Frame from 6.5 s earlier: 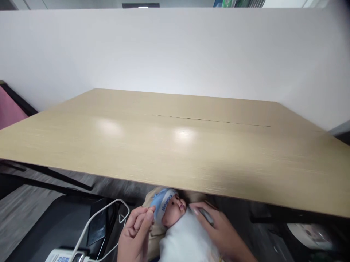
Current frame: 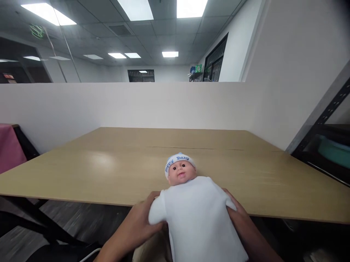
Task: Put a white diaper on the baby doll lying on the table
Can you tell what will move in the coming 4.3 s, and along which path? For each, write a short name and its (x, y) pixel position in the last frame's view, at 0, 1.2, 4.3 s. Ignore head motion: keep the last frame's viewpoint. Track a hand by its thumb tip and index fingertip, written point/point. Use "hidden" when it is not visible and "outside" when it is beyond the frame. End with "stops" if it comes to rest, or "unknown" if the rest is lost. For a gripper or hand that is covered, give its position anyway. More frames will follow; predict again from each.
baby doll in white outfit: (198, 218) (185, 158) (182, 145)
left hand: (163, 225)/(166, 198) (166, 152)/(162, 147) unknown
right hand: (220, 202)/(212, 191) (205, 155)/(203, 151) unknown

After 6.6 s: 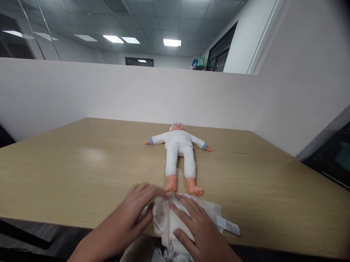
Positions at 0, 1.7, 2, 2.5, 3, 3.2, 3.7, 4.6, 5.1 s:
baby doll in white outfit: (179, 146) (180, 128) (174, 130) (178, 141) (177, 141) (175, 153) stops
white diaper: (180, 226) hidden hidden (178, 166) (178, 166) (178, 166) (180, 152) (176, 158) (177, 162)
left hand: (188, 261)/(206, 217) (186, 126)/(187, 121) (187, 141)/(188, 134) (167, 166)/(174, 157) (157, 170)/(172, 167) (169, 176)/(172, 165) (172, 146)/(172, 146) (167, 139)/(166, 141) (195, 154)/(190, 150)

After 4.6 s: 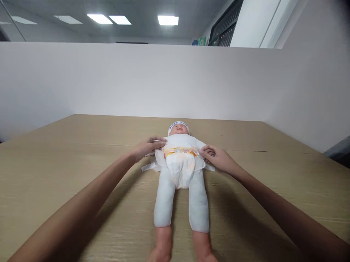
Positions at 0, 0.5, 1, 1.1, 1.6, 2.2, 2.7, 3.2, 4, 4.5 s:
left hand: (168, 142)/(166, 143) (206, 161)/(198, 155) (202, 165)/(198, 146) (200, 165)/(198, 144) (158, 158)/(154, 158) (167, 150)/(163, 158) (173, 156)/(165, 152) (182, 207)/(177, 209) (179, 186)/(176, 186) (178, 182)/(168, 173)
right hand: (199, 152)/(201, 154) (207, 167)/(215, 169) (193, 149)/(201, 156) (189, 150)/(195, 155) (190, 163)/(184, 149) (165, 157)/(172, 156) (173, 151)/(176, 155) (186, 186)/(185, 184) (189, 190)/(190, 189) (191, 182)/(197, 177)

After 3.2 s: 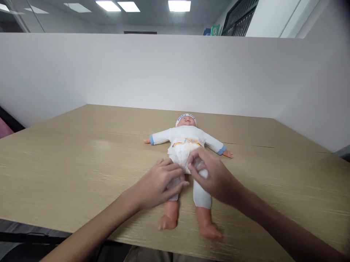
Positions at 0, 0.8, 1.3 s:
left hand: (188, 183)/(182, 185) (184, 168)/(181, 169) (184, 166)/(175, 158)
right hand: (192, 167)/(190, 165) (193, 173)/(194, 173) (195, 167)/(201, 163)

